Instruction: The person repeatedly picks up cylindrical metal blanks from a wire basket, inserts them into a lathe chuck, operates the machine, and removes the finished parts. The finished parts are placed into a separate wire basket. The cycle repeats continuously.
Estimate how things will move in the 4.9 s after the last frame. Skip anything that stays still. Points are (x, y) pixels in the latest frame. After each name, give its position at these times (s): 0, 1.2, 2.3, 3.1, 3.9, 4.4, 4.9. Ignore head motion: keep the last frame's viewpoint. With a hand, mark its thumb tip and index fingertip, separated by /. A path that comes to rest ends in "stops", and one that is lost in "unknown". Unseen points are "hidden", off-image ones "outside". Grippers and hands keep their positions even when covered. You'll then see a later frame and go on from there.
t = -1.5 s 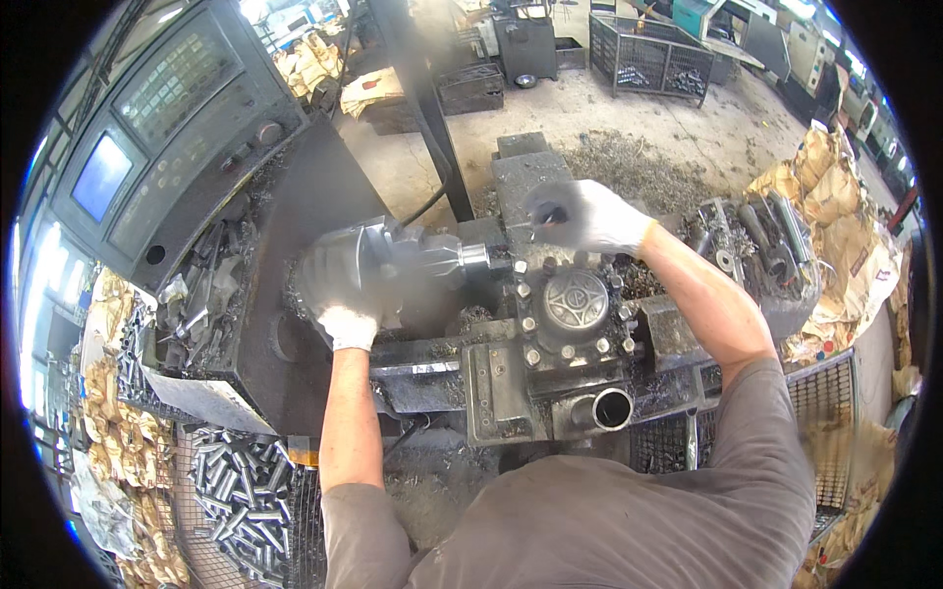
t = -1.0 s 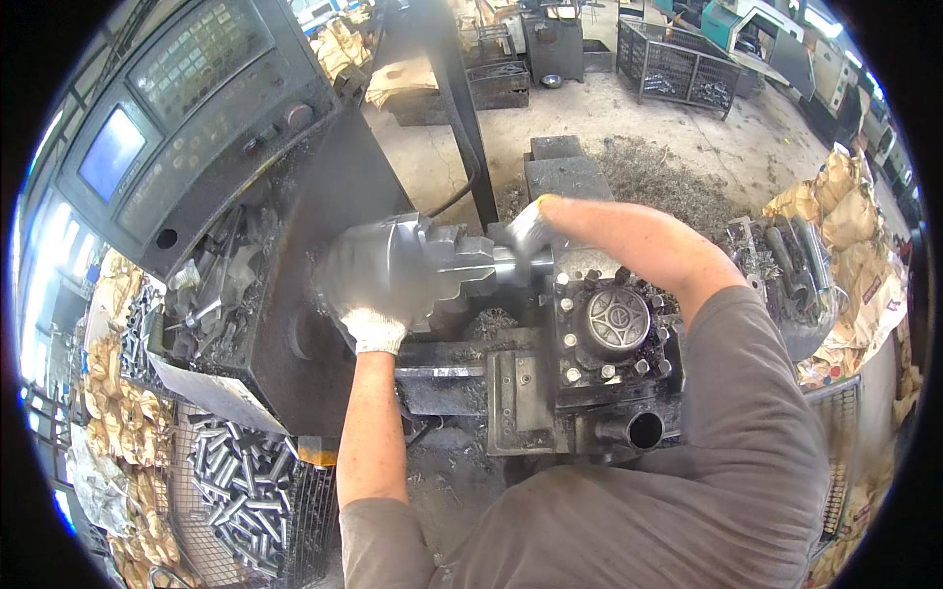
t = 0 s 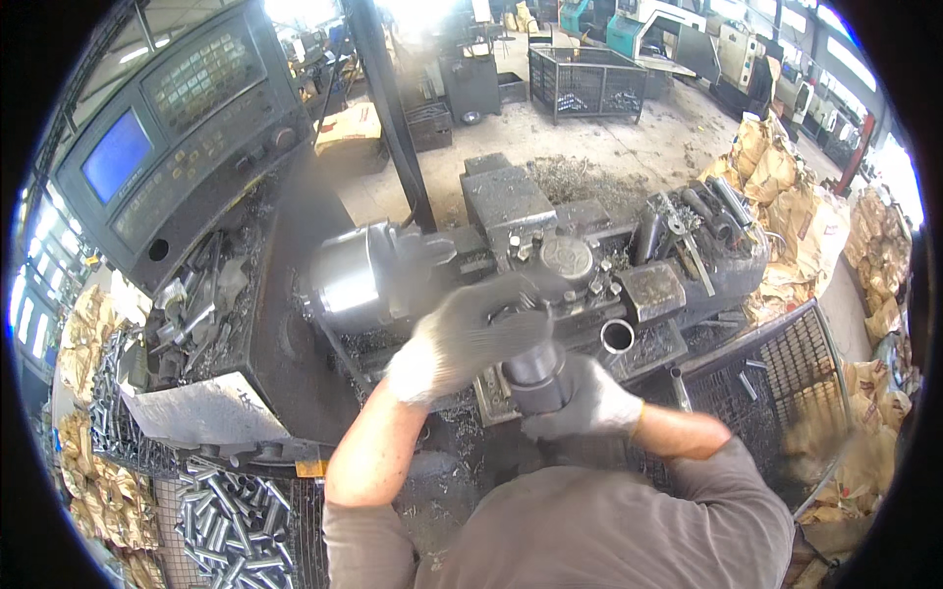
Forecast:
steel tube: (533, 371) (636, 423) hidden hidden hidden hidden hidden
steel tube: (611, 343) (611, 343) (457, 400) (468, 248) (444, 248) (455, 252) (455, 252)
split metal sleeve half: (530, 375) (478, 416) (444, 401) hidden hidden hidden hidden
split metal sleeve half: hidden (505, 388) (484, 362) hidden hidden hidden hidden
left hand: (540, 321)/(552, 291) (457, 386)/(476, 383) (412, 373)/(444, 362) (403, 467)/(407, 459) (312, 495)/(324, 497) (283, 415)/(255, 400) (266, 196)/(231, 169)
right hand: (525, 427)/(519, 377) (666, 453)/(664, 430) (488, 390)/(505, 376) (500, 256)/(491, 241) (459, 267)/(456, 253) (535, 374)/(523, 358) (550, 411)/(541, 398)

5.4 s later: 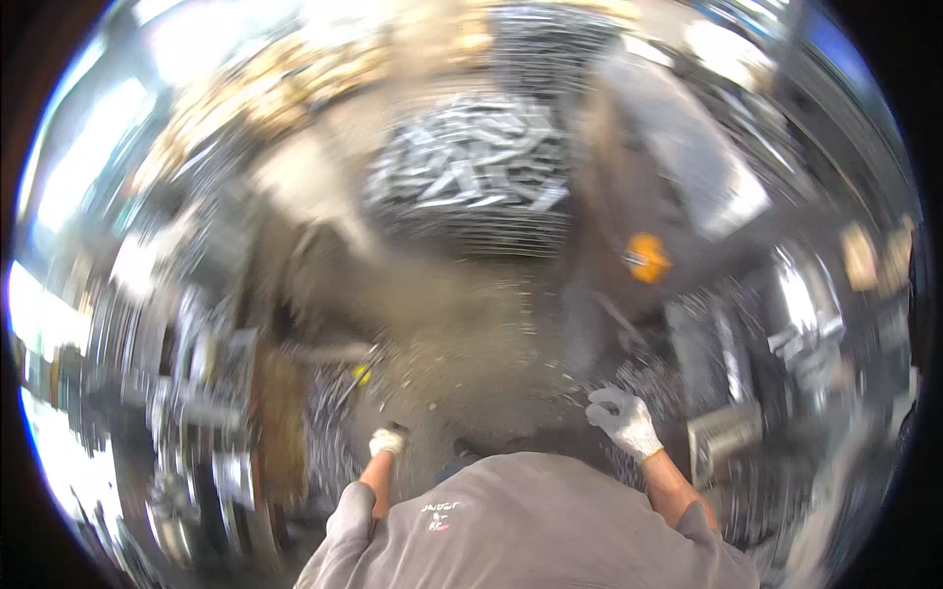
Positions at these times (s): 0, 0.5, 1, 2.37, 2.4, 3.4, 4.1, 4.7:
steel tube: hidden (168, 454) (168, 454) (168, 454) (168, 454) (163, 438) (243, 485) (208, 388)
split metal sleeve half: hidden hidden hidden hidden hidden (168, 428) (254, 474) (249, 472)
split metal sleeve half: hidden hidden hidden hidden hidden hidden (256, 484) (234, 459)
left hand: (404, 431)/(398, 432) outside outside (350, 546)/(354, 546) (343, 546)/(347, 546) (177, 507)/(157, 518) (236, 478)/(244, 482) (249, 432)/(220, 439)
right hand: (586, 413)/(589, 401) (352, 423)/(352, 413) (246, 355)/(241, 353) (147, 431)/(147, 426) (149, 432)/(149, 428) (168, 412)/(161, 409) (266, 490)/(273, 478) (234, 403)/(217, 396)

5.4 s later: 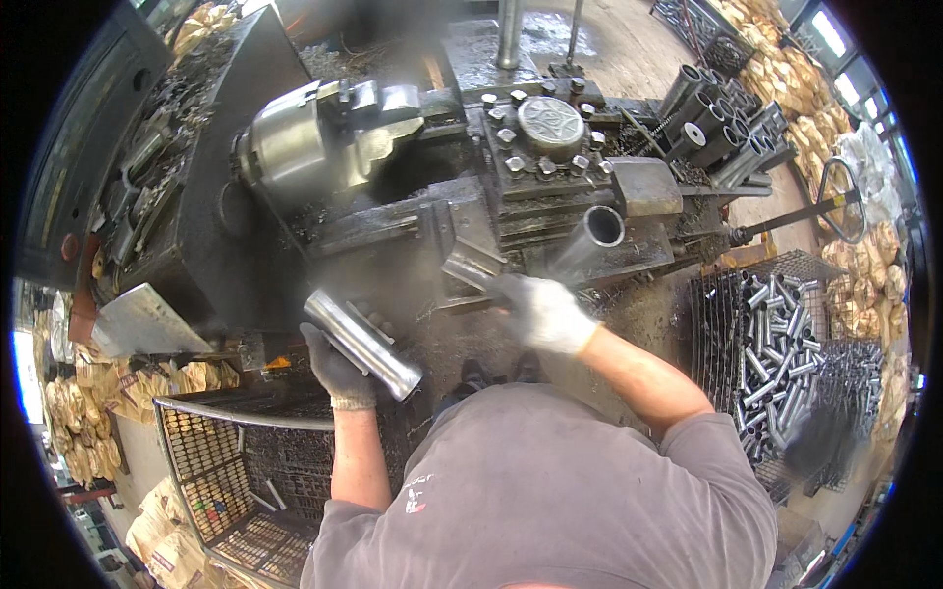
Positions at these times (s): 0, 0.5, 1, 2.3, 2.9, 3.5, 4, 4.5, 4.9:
steel tube: (586, 243) (586, 243) (586, 243) (586, 243) (586, 243) (586, 243) (577, 250) (433, 490) outside
steel tube: (362, 345) (386, 304) (387, 133) (417, 106) (430, 106) (430, 106) (430, 106) hidden hidden
split metal sleeve half: (474, 267) (437, 255) (406, 120) hidden hidden hidden hidden hidden hidden
split metal sleeve half: (351, 350) (376, 310) (409, 149) hidden hidden hidden hidden hidden hidden
left hand: (301, 326)/(348, 299) (324, 288)/(369, 264) (360, 264)/(373, 245) (263, 390)/(278, 389) (195, 340)/(173, 335) (157, 209)/(132, 196) (450, 475)/(446, 477) (521, 536)/(523, 531) (610, 533)/(608, 523)
right hand: (503, 311)/(504, 286) (437, 270)/(452, 261) (449, 157)/(405, 93) (432, 130)/(438, 122) (663, 118)/(658, 108) (669, 273)/(667, 263) (580, 272)/(583, 222) (454, 489)/(441, 465) outside

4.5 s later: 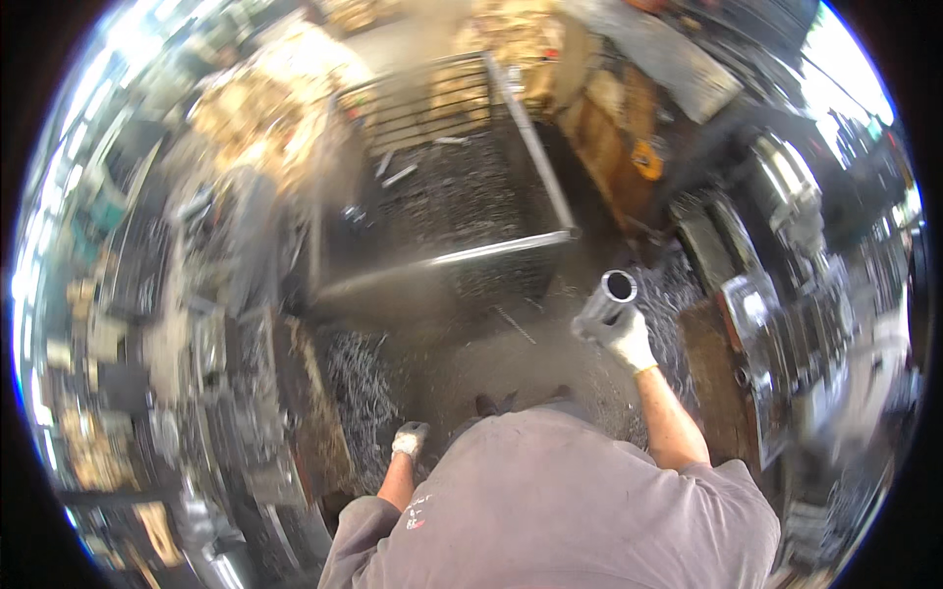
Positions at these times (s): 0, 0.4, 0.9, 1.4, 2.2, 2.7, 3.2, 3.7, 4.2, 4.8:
steel tube: hidden hidden (171, 481) (171, 481) (196, 467) (204, 475) (201, 480) (121, 390) (273, 477) hidden
steel tube: (606, 302) (347, 366) (251, 415) (215, 422) stops
split metal sleeve half: hidden hidden hidden hidden hidden hidden hidden (129, 387) (279, 472) (310, 509)
left hand: (419, 425)/(420, 427) (409, 522)/(418, 519) outside (328, 523)/(337, 519) (201, 547)/(183, 558) (205, 551)/(189, 564) (200, 548)/(185, 555) (205, 547)/(190, 561) (260, 482)/(271, 470) (289, 521)/(286, 499)
right hand: (587, 327)/(600, 314) (365, 383)/(356, 358) (272, 424)/(248, 413) (173, 441)/(164, 442) (213, 464)/(214, 462) (184, 450)/(183, 446) (210, 469)/(208, 460) (146, 394)/(131, 382) (294, 476)/(270, 466) (320, 298)/(303, 278)

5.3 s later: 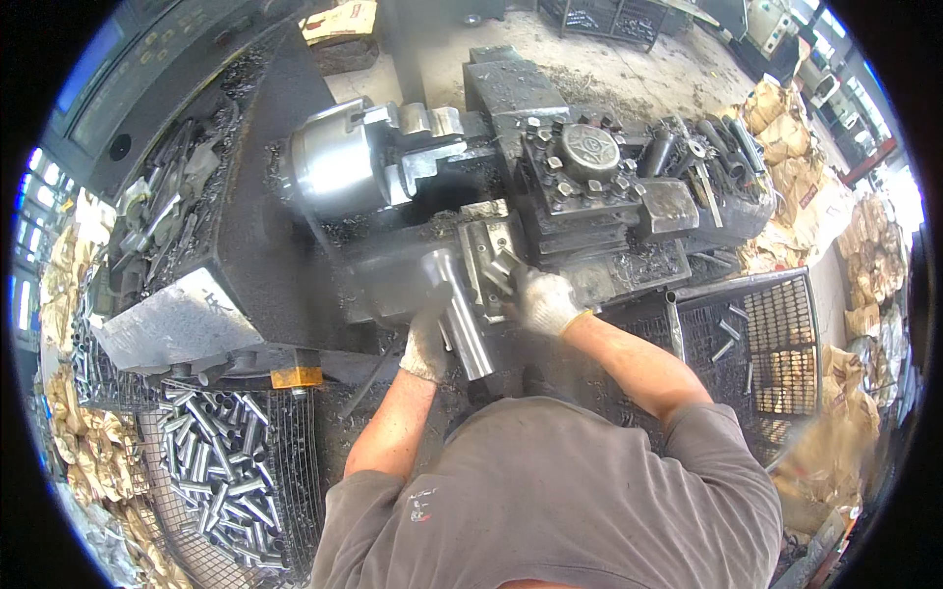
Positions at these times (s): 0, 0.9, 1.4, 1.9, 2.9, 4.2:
steel tube: (460, 317) (488, 117) (474, 131) (456, 124) (469, 123) hidden
split metal sleeve half: (448, 324) (495, 126) hidden hidden hidden hidden
split metal sleeve half: (504, 272) (491, 116) hidden hidden hidden hidden
left hand: (438, 282)/(465, 286) (401, 88)/(384, 68) (317, 417)/(331, 405) (294, 406)/(306, 410) (251, 65)/(214, 45) outside
right hand: (505, 303)/(511, 269) (530, 130)/(508, 104) (504, 160)/(489, 143) (475, 152)/(459, 130) (597, 290)/(587, 276) (407, 522)/(406, 516)

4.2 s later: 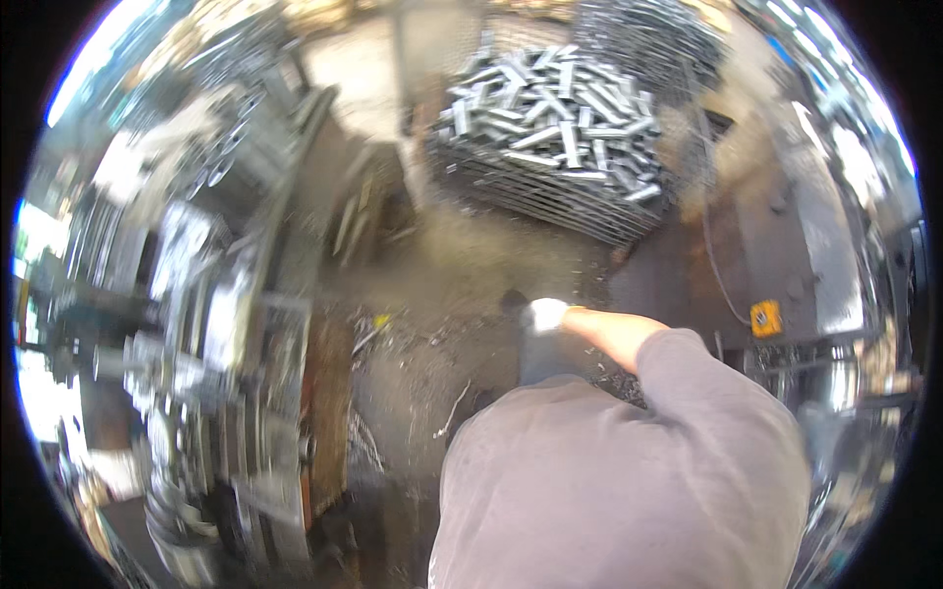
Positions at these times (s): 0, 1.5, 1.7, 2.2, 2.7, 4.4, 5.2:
steel tube: hidden hidden hidden (164, 457) (164, 457) (173, 442) (156, 497)
steel tube: hidden (467, 235) (438, 393) (410, 513) (267, 531) (237, 471) (237, 471)
steel tube: hidden hidden (614, 153) (399, 254) (136, 333) (134, 352) (134, 352)
left hand: (318, 537)/(314, 542) (482, 254)/(456, 263) (458, 390)/(438, 409) (416, 495)/(412, 505) (289, 507)/(275, 516) (178, 508)/(152, 502) (202, 522)/(173, 513)
right hand: (528, 328)/(530, 326) (605, 155)/(596, 161) (609, 142)/(603, 149) (409, 270)/(398, 254) (149, 358)/(138, 340) (190, 428)/(181, 429) (198, 491)/(184, 464)

